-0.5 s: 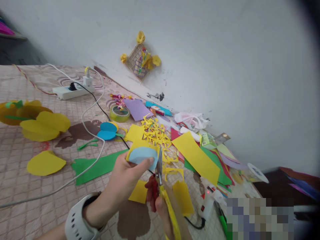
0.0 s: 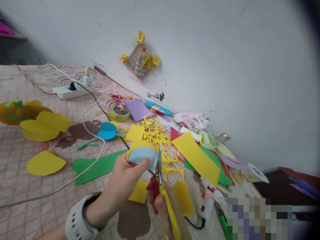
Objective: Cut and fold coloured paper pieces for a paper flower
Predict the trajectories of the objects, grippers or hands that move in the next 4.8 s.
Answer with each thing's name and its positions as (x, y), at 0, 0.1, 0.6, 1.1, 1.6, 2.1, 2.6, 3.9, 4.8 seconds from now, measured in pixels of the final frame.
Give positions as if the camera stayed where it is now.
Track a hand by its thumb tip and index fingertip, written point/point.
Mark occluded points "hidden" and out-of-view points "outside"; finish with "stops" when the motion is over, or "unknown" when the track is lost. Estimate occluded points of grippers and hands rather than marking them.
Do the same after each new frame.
left hand: (154, 158)/(152, 157) (154, 158)/(152, 157) (154, 158)/(151, 159) (154, 156)/(150, 160) (155, 157)/(153, 156) (155, 162)/(154, 159) (156, 163)/(154, 164) (155, 164)/(151, 166) (154, 161)/(151, 161)

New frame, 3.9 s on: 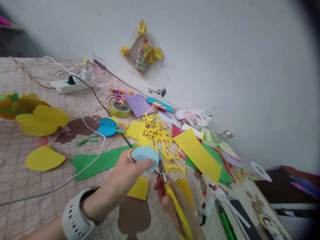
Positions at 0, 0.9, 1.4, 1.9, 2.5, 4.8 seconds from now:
scissors with yellow and red handles: (166, 184) (167, 184) (200, 180) (189, 180) (191, 178) (168, 189)
light blue petal template stacked on yellow paper: (145, 155) (145, 154) (160, 176) (164, 182) (165, 180) (143, 145)
left hand: (156, 162)/(152, 163) (155, 158)/(152, 159) (164, 186)/(163, 190) (174, 188)/(170, 188) (175, 181)/(168, 188) (155, 151)/(152, 150)
right hand: (159, 201)/(153, 192) (165, 201)/(160, 193) (175, 190)/(179, 181) (168, 183)/(171, 176) (170, 178)/(175, 175) (166, 181)/(155, 183)

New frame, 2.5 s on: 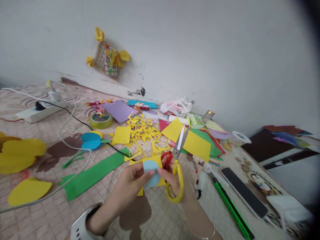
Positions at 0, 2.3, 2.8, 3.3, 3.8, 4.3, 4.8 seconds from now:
scissors with yellow and red handles: (175, 163) (158, 179) (155, 179) (153, 179) (150, 179) stops
light blue petal template stacked on yellow paper: (151, 172) (121, 148) (112, 147) (119, 152) (122, 153) stops
left hand: (157, 170)/(155, 178) (133, 150)/(132, 150) (124, 147)/(123, 147) (132, 151)/(132, 150) (133, 153)/(133, 152) stops
right hand: (157, 169)/(162, 165) (153, 173)/(146, 178) unknown

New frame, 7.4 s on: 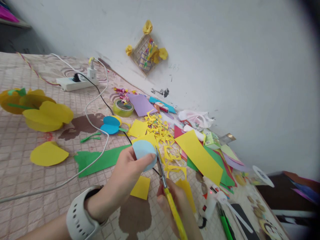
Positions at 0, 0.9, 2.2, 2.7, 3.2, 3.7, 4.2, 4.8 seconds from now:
scissors with yellow and red handles: (166, 189) (167, 188) (171, 189) stops
light blue petal template stacked on yellow paper: (145, 152) (145, 152) (151, 160) stops
left hand: (158, 154)/(155, 155) (156, 155)/(156, 155) (161, 168)/(160, 168) stops
right hand: (153, 196)/(158, 199) (155, 196)/(160, 198) (161, 200)/(164, 197) (162, 197)/(166, 199) (162, 197)/(162, 199) (166, 197)/(163, 199) (162, 200)/(165, 200) (160, 200)/(169, 200)

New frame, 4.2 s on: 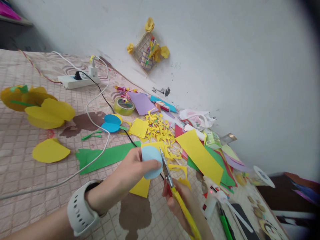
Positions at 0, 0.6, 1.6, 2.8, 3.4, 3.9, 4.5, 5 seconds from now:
scissors with yellow and red handles: (173, 188) (173, 188) (175, 188) (191, 193) (192, 182) (194, 183) (168, 192) (169, 191)
light blue petal template stacked on yellow paper: (152, 159) (152, 159) (152, 160) (149, 153) (167, 194) (163, 175) (148, 149) (155, 164)
left hand: (162, 166)/(163, 165) (162, 167)/(162, 167) (162, 166)/(160, 168) (159, 159)/(152, 161) (166, 205)/(168, 213) (171, 175)/(165, 180) (154, 146)/(152, 148) (165, 161)/(156, 168)
right hand: (162, 198)/(165, 198) (161, 197)/(169, 198) (168, 197)/(171, 199) (184, 207)/(181, 200) (171, 194)/(176, 187) (179, 188)/(174, 185) (169, 207)/(154, 200) (155, 204)/(148, 194)

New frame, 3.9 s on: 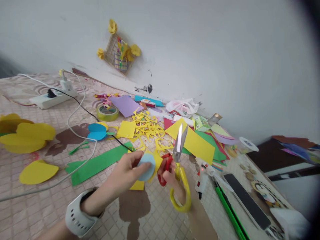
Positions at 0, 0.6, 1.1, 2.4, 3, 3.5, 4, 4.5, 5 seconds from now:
scissors with yellow and red handles: (176, 165) (156, 180) (160, 179) (158, 177) (158, 177) (158, 176) (161, 176) stops
light blue petal template stacked on yellow paper: (148, 166) (126, 147) (135, 158) (133, 158) (134, 158) (133, 158) (135, 161) stops
left hand: (154, 164)/(151, 170) (131, 142)/(131, 145) (143, 153)/(137, 161) (142, 153)/(137, 160) (142, 153)/(137, 160) (142, 153)/(136, 161) (142, 161)/(135, 164) (143, 162)/(145, 165) (144, 160)/(145, 164)
right hand: (161, 173)/(161, 172) (155, 191)/(147, 190) (147, 193)/(145, 187) (152, 191)/(154, 188) (151, 189)/(157, 188) (150, 188)/(158, 188) (155, 190)/(155, 187) (155, 192)/(155, 188) (155, 193)/(155, 188)

